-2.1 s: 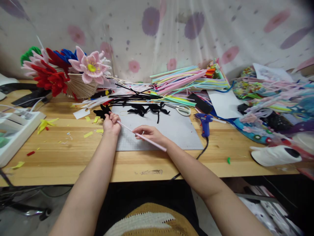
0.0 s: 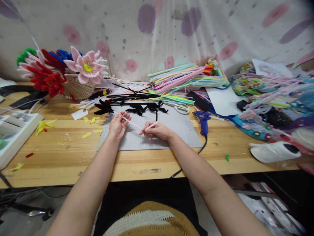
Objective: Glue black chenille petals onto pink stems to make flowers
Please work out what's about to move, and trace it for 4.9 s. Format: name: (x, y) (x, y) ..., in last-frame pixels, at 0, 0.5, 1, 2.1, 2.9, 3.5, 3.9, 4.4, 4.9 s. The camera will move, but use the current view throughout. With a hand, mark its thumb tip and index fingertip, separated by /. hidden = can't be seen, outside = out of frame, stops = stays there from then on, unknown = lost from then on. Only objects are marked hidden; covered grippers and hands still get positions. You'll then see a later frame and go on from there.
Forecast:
black chenille flower on pink stem: (120, 115) (120, 115) (119, 114) (123, 111) (122, 111) (126, 112) (126, 113) (121, 115) (118, 117)
left hand: (121, 113)/(123, 113) (122, 112)/(125, 113) (120, 111)/(123, 111) (133, 115)/(133, 115) (130, 113)/(131, 114) (131, 115)/(134, 114) (133, 115)/(133, 116) (121, 112)/(125, 112) (116, 111)/(119, 113)
right hand: (145, 131)/(146, 131) (143, 130)/(146, 130) (141, 131)/(141, 128) (140, 130)/(144, 132) (141, 128)/(143, 130) (140, 130)/(142, 132) (138, 132)/(141, 134) stops

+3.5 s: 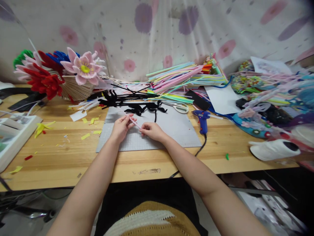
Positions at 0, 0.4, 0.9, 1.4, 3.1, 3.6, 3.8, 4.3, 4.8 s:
black chenille flower on pink stem: (124, 113) (125, 113) (120, 116) (117, 118) (126, 126) (127, 127) (126, 127) (127, 125) (124, 127)
left hand: (130, 115)/(133, 115) (132, 115)/(132, 116) (120, 113)/(124, 113) (114, 112)/(118, 113) (126, 115)/(130, 116) (126, 116)/(131, 116) (125, 116)/(131, 115) (124, 114)/(125, 115) (120, 115)/(123, 115)
right hand: (139, 131)/(141, 132) (137, 132)/(140, 134) (138, 134)/(141, 136) (137, 133)/(141, 136) (155, 113)/(156, 116) unknown

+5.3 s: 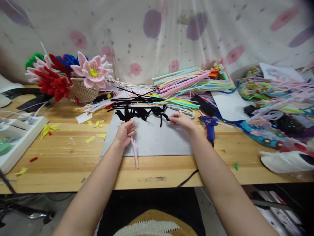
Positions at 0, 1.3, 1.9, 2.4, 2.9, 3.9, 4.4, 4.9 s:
blue hot glue gun: (210, 124) (210, 123) (168, 120) (166, 123) stops
black chenille petal: (166, 117) (137, 123) stops
left hand: (135, 120)/(130, 124) (141, 124)/(136, 119) stops
right hand: (168, 119)/(169, 120) (200, 123)/(203, 125) (161, 124)/(163, 130) (159, 127)/(161, 130) stops

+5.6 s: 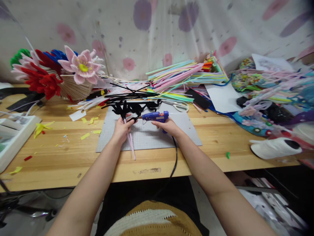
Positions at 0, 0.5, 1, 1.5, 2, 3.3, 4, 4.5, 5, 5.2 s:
blue hot glue gun: (158, 117) (160, 116) (162, 116) (161, 116) (160, 116) (189, 113) stops
black chenille petal: (132, 119) (133, 119) (133, 119) (133, 119) (133, 119) (132, 118) (130, 118) (133, 117) (152, 112) (154, 114)
left hand: (135, 121)/(131, 115) (135, 121)/(131, 115) (135, 121)/(131, 115) (136, 121)/(132, 115) (136, 121)/(132, 115) (134, 120)/(130, 114) (132, 118)/(129, 114) (134, 118)/(131, 115) (126, 114)/(132, 114) (130, 115)/(132, 116)
right hand: (152, 122)/(156, 124) (153, 121)/(157, 123) (155, 121)/(158, 123) (154, 121)/(158, 123) (154, 122)/(158, 124) (182, 116)/(186, 115) (134, 127)/(138, 123) (131, 120)/(134, 121) (153, 111)/(156, 112) (155, 115)/(157, 112)

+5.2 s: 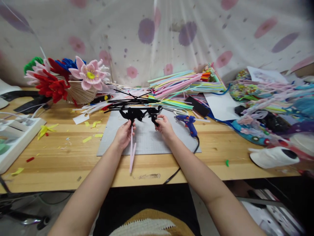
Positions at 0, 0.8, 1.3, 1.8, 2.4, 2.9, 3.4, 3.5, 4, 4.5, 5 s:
black chenille flower on pink stem: (132, 132) (129, 133) (130, 134) (133, 134) (135, 132) (130, 123) (124, 115) (125, 115) (122, 118) (123, 112) (132, 126)
black chenille petal: (155, 120) (158, 120) (153, 120) (147, 117) (140, 116) (162, 114) (160, 114) (159, 116) (157, 118) (151, 113) (151, 109)
left hand: (132, 120)/(134, 121) (127, 121)/(134, 119) (129, 121)/(136, 121) (129, 120)/(139, 122) (133, 119)/(140, 123) (135, 117)/(137, 122) (128, 116)/(125, 110) (129, 119)/(127, 117) (126, 122)/(123, 122) (128, 115)/(126, 116) (136, 123)/(138, 123)
right hand: (156, 120)/(158, 118) (160, 124)/(159, 118) (157, 119)/(159, 119) (148, 118)/(150, 116) (142, 116)/(145, 116) (166, 112)/(165, 111) (164, 112)/(162, 112) (163, 114)/(160, 113) (162, 115)/(159, 115) (155, 111)/(153, 110) (152, 106)/(154, 108)

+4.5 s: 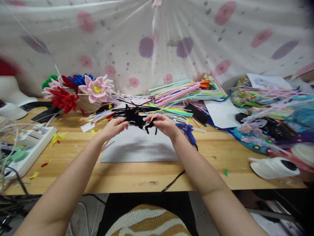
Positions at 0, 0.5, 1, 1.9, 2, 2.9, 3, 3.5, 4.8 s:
black chenille flower on pink stem: (125, 123) (133, 135) (135, 137) hidden hidden (135, 133) (135, 133) (135, 134) (126, 128)
black chenille petal: (150, 125) (150, 120) (142, 122) (141, 124) (141, 123) (141, 124) (141, 124) (142, 125) (138, 126)
left hand: (129, 125)/(128, 126) (137, 132)/(139, 132) (136, 127)/(138, 131) unknown
right hand: (153, 123)/(152, 121) (151, 118)/(153, 118) (144, 124)/(147, 125) (142, 126)/(144, 126) (142, 126)/(143, 127) (143, 126)/(144, 126) (143, 126)/(145, 125) (144, 128)/(145, 127) (141, 128)/(141, 133)

